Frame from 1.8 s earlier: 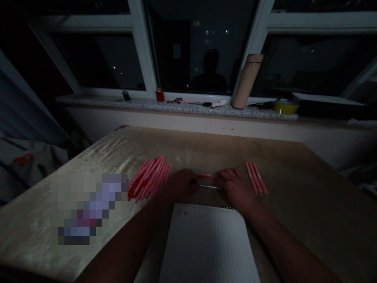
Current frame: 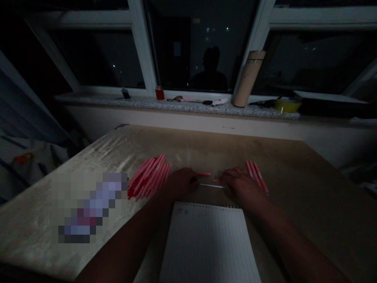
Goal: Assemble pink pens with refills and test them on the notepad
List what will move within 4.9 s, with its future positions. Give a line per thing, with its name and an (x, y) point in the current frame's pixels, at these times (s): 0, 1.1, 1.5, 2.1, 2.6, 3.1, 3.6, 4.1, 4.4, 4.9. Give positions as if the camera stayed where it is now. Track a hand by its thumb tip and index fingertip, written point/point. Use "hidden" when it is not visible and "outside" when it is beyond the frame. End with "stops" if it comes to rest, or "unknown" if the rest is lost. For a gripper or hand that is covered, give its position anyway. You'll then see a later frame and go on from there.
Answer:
left hand: (198, 183)/(196, 183) (199, 180)/(196, 180) (198, 180)/(196, 181) (198, 181)/(196, 181) (209, 179)/(208, 179) (211, 181)/(208, 182) (205, 177)/(203, 179) (205, 178)/(203, 178) (199, 175)/(198, 176) (190, 162)/(193, 163)
right hand: (226, 184)/(218, 183) (224, 174)/(219, 171) (222, 176)/(217, 175) (220, 180)/(215, 178) (218, 180)/(213, 179) (217, 180)/(213, 180) (220, 180)/(215, 178) (222, 179)/(217, 178) (226, 175)/(223, 178) (241, 163)/(235, 167)

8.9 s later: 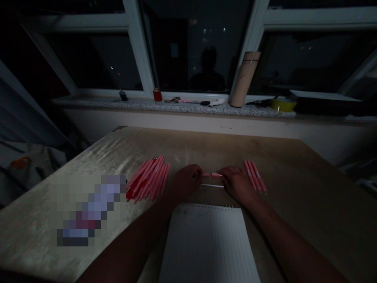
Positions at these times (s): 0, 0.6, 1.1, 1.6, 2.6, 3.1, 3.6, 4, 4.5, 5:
pink pen barrel: (217, 175) (215, 176) (216, 178) (214, 178) (215, 174) (217, 174) (220, 170) (221, 169) (223, 169) (217, 174)
white pen refill: (211, 186) (211, 186) (211, 186) (211, 186) (211, 186) (211, 186) (211, 185) (211, 182) (205, 167) (207, 174)
left hand: (202, 176)/(201, 176) (203, 177)/(203, 177) (207, 178)/(206, 176) (205, 180)/(206, 178) (202, 178)/(206, 175) (206, 179)/(212, 173) (203, 185)/(207, 178) (203, 181)/(206, 179) (194, 169)/(193, 170) (203, 176)/(202, 177)
right hand: (222, 177)/(218, 176) (219, 178)/(215, 176) (219, 179)/(214, 178) (219, 179)/(214, 178) (220, 179)/(215, 174) (219, 178)/(215, 173) (221, 175)/(219, 167) (224, 174)/(219, 167) (227, 175)/(221, 168) (223, 180)/(215, 175)

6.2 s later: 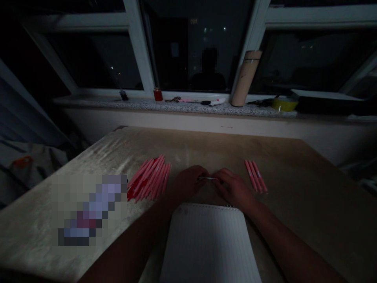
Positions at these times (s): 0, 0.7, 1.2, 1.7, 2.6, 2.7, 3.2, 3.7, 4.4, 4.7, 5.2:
pink pen barrel: (216, 180) (221, 179) (221, 180) (220, 180) (220, 181) (220, 181) (221, 180) stops
left hand: (208, 181)/(208, 177) (196, 180)/(197, 176) (197, 181)/(196, 179) (198, 178)/(197, 179) (201, 177)/(199, 178) (202, 178)/(201, 179) (204, 176)/(206, 176) (198, 172)/(196, 173) (196, 172)/(196, 171) (198, 173)/(199, 172) (199, 174)/(201, 175)
right hand: (216, 182)/(210, 180) (220, 179)/(217, 180) (220, 181)/(217, 181) (220, 181)/(216, 182) (219, 182)/(217, 183) (219, 182)/(216, 183) (219, 181)/(216, 182) (222, 177)/(220, 178) (222, 178)/(219, 179) (222, 179)/(218, 179) (221, 181)/(216, 180)

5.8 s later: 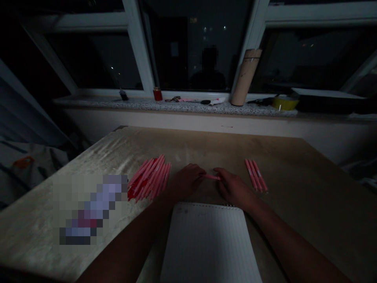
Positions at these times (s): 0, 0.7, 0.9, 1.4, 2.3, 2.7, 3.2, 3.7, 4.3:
right hand: (220, 183)/(213, 171) (219, 182)/(213, 172) (218, 184)/(214, 173) (218, 182)/(215, 182) (217, 185)/(215, 179) (218, 183)/(215, 181) stops

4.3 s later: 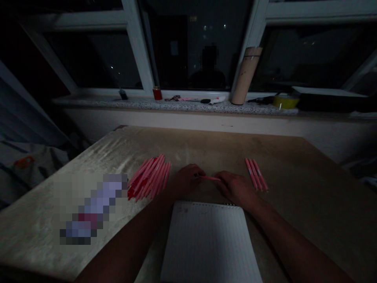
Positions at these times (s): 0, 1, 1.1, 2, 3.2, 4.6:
pink pen barrel: (217, 180) (218, 181) (219, 180) (218, 180) (218, 181) (231, 166)
pink pen grip section: (206, 178) (207, 178) (207, 178) (206, 177) (204, 180) (209, 171)
right hand: (217, 182)/(215, 181) (216, 185)/(216, 180) (217, 183)/(217, 182) (217, 182)/(217, 181) (216, 184)/(213, 183) (242, 161)/(232, 164)

